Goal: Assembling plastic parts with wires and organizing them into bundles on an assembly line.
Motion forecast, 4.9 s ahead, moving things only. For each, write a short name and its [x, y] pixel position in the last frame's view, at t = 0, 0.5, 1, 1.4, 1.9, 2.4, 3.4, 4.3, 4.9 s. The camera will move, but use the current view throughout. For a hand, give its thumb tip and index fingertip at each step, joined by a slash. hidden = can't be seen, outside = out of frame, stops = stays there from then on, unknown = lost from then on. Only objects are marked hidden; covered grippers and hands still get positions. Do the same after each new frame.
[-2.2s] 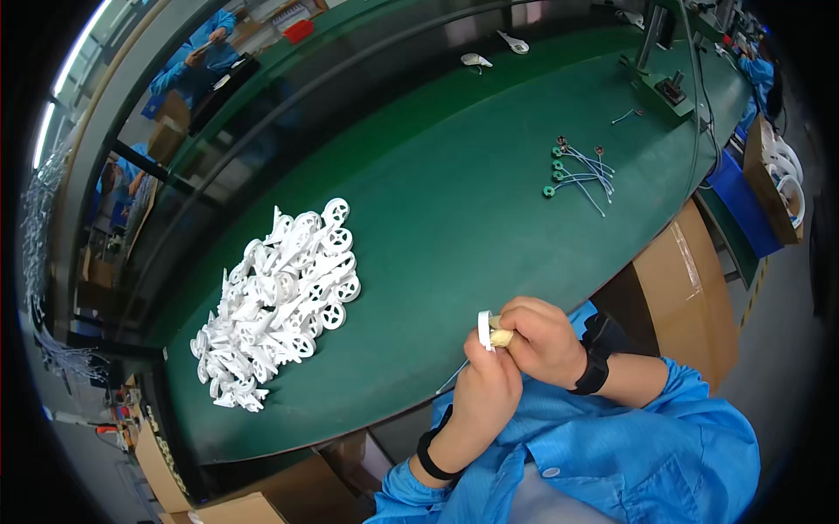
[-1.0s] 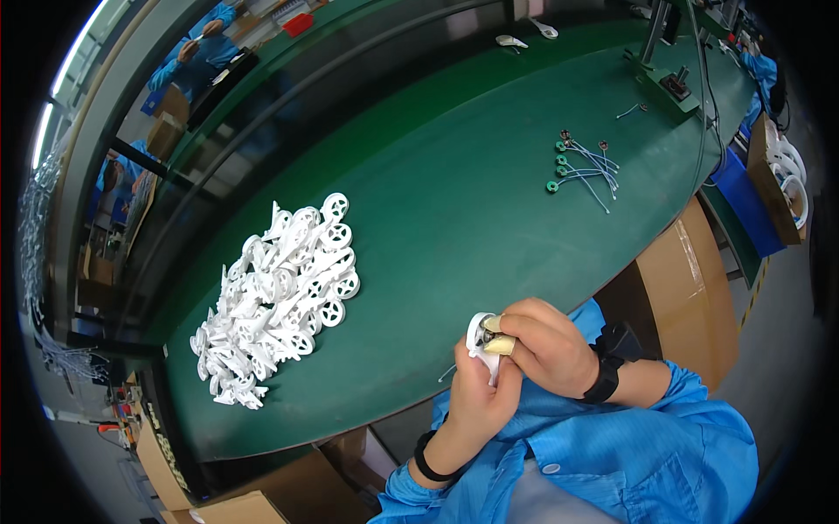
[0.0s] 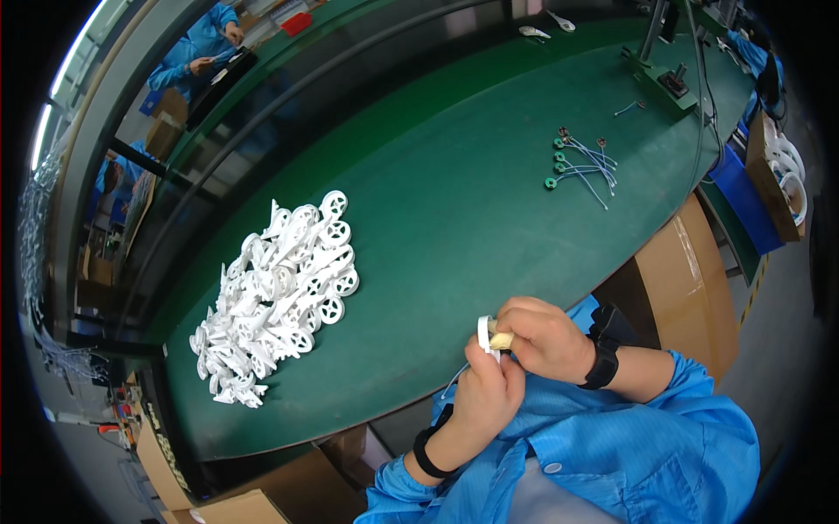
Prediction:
left hand: [506, 359]/[482, 332] [496, 364]/[489, 327] [508, 363]/[489, 331] [507, 366]/[483, 341] [497, 372]/[489, 334] [500, 367]/[487, 331] [487, 354]/[503, 346] [474, 358]/[481, 337] [487, 367]/[479, 337]
right hand: [509, 340]/[501, 336] [507, 348]/[489, 331] [504, 347]/[492, 336] [501, 347]/[489, 341] [508, 328]/[499, 310] [511, 332]/[498, 311] [488, 352]/[474, 344] [493, 348]/[485, 327] [500, 345]/[492, 336]

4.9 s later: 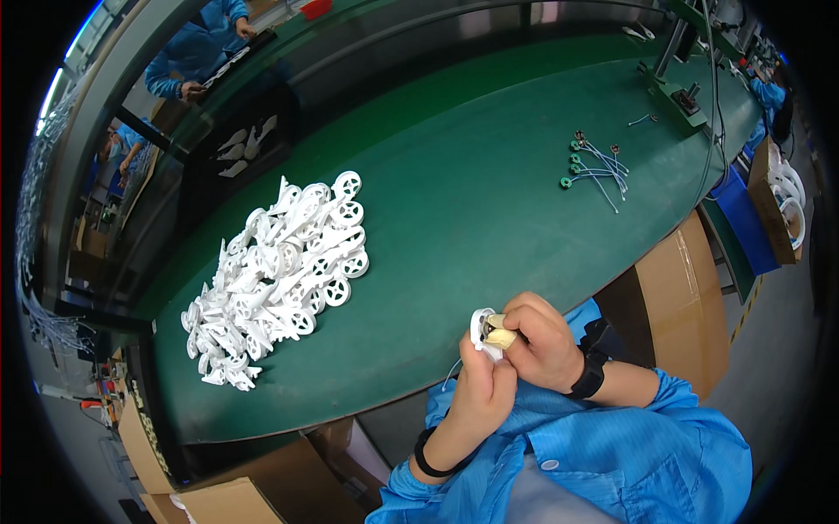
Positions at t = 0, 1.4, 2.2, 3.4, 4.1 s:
white plastic housing with wired motor: [484, 334] [583, 28] stops
small green motor with wire: [615, 151] [615, 151] [629, 148] [686, 173] [537, 299]
left hand: [495, 359]/[489, 328] [376, 330]/[380, 330] [304, 290]/[301, 283] [478, 340]/[470, 307] [500, 325]/[480, 295]
right hand: [510, 336]/[505, 326] [497, 176]/[497, 183] [631, 194]/[632, 202] [683, 177]/[685, 167] [546, 315]/[553, 296]

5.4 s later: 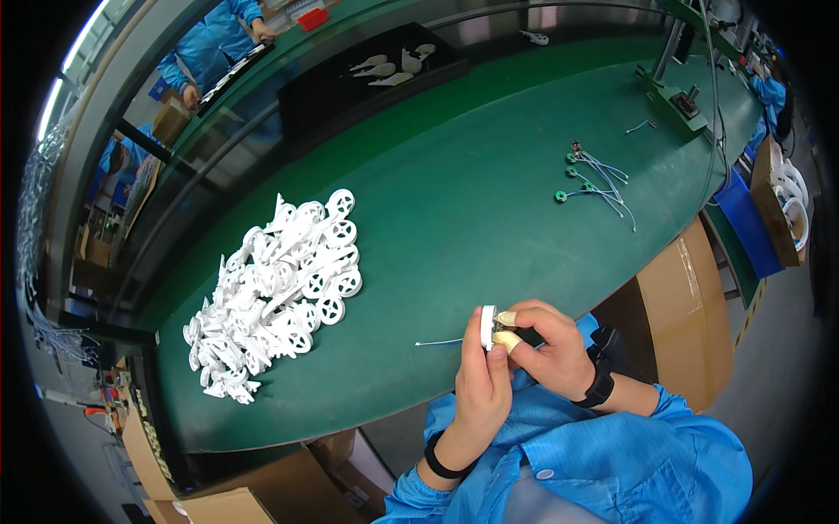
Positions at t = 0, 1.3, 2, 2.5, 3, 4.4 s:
white plastic housing: [488, 327] [484, 340] [479, 345] [446, 346] [408, 286] [459, 66]
small green motor with wire: [498, 326] [490, 336] [483, 339] [455, 345] [410, 263] [466, 65]
small green motor with wire: [561, 196] [561, 196] [561, 196] [561, 196] [561, 196] [579, 194]
left hand: [497, 345]/[479, 311] [501, 356]/[489, 329] [463, 350]/[489, 334] [473, 355]/[460, 325] [446, 359]/[434, 326] [335, 315]/[330, 310]
right hand: [507, 340]/[509, 323] [509, 343]/[495, 338] [512, 338]/[492, 332] [496, 343]/[484, 336] [448, 253]/[446, 232] [587, 205]/[575, 185]

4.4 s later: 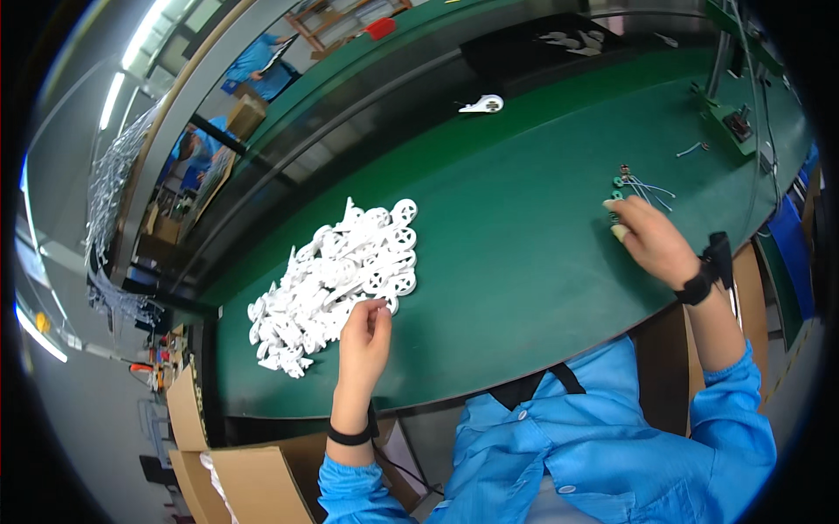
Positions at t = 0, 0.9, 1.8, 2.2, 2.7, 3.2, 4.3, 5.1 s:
white plastic housing: hidden hidden [440, 341] [485, 361] [493, 365] [510, 364] [512, 370] [499, 365]
small green motor with wire: [616, 219] [658, 281] [586, 320] [568, 359] [524, 364] [519, 367] [518, 368] [501, 355]
left hand: [384, 311]/[381, 306] [325, 267]/[304, 273] [410, 354]/[411, 329] [463, 367]/[494, 341] [479, 378]/[498, 345] [513, 388]/[507, 346] [518, 390]/[516, 352] [467, 363]/[522, 368]
right hand: [624, 230]/[614, 210] [662, 284]/[661, 262] [605, 327]/[597, 301] [589, 371]/[583, 349] [536, 379]/[539, 357] [531, 375]/[530, 359] [541, 375]/[531, 369] [535, 359]/[527, 346]

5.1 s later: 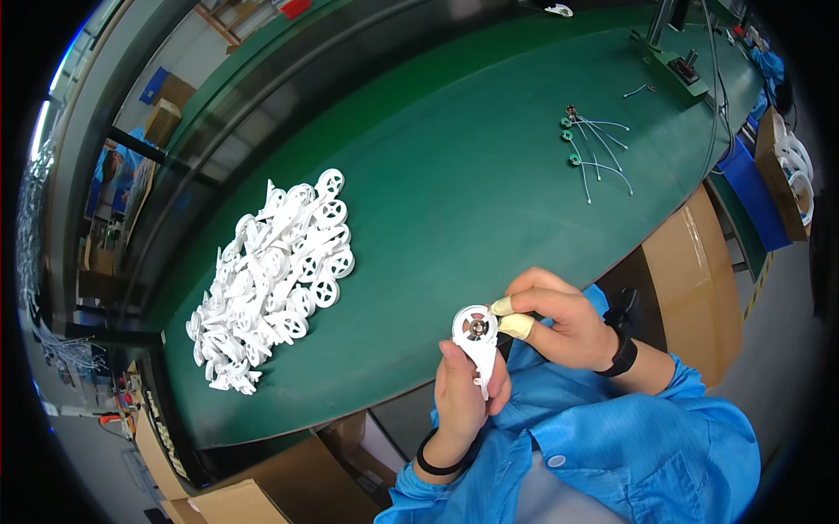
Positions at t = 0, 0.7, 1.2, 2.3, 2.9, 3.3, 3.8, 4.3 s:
white plastic housing: [477, 339] [428, 337] [437, 48] stops
white plastic housing: hidden hidden hidden [254, 324] [382, 334] [434, 329] [432, 334] [469, 329]
small green motor with wire: [478, 327] [412, 349] hidden [441, 45] stops
small green motor with wire: [574, 160] [574, 160] hidden [630, 125] [540, 257] [512, 310] [520, 305] [483, 326]
left hand: [435, 344]/[498, 337] [431, 351]/[440, 318] [256, 317]/[243, 309] [255, 313]/[232, 311] [363, 335]/[389, 301] [402, 328]/[440, 297] [400, 332]/[440, 299] [466, 349]/[455, 299]
right hand: [512, 324]/[502, 311] [452, 334]/[443, 333] [439, 173]/[434, 160] [638, 129]/[627, 113] [552, 272]/[544, 241] [527, 324]/[517, 305] [531, 314]/[523, 299] [495, 341]/[495, 305]

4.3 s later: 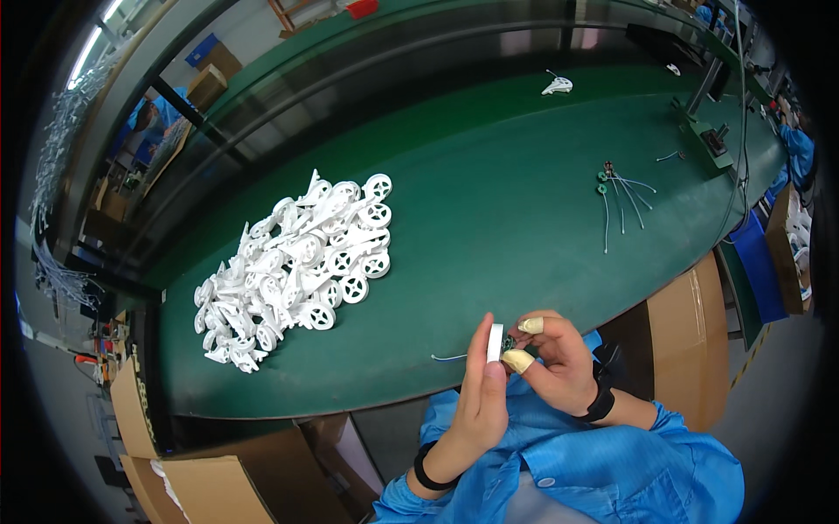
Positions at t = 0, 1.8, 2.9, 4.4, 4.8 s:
white plastic housing: [494, 345] [494, 353] [486, 359] stops
small green motor with wire: [509, 343] [504, 350] [499, 355] stops
left hand: [491, 361]/[483, 316] [497, 365]/[509, 344] [477, 374]/[488, 336] [470, 374]/[479, 331] [485, 381]/[482, 335]
right hand: [514, 360]/[522, 326] [519, 350]/[515, 355] [510, 365]/[507, 356] [509, 366]/[497, 347] [511, 363]/[505, 356]

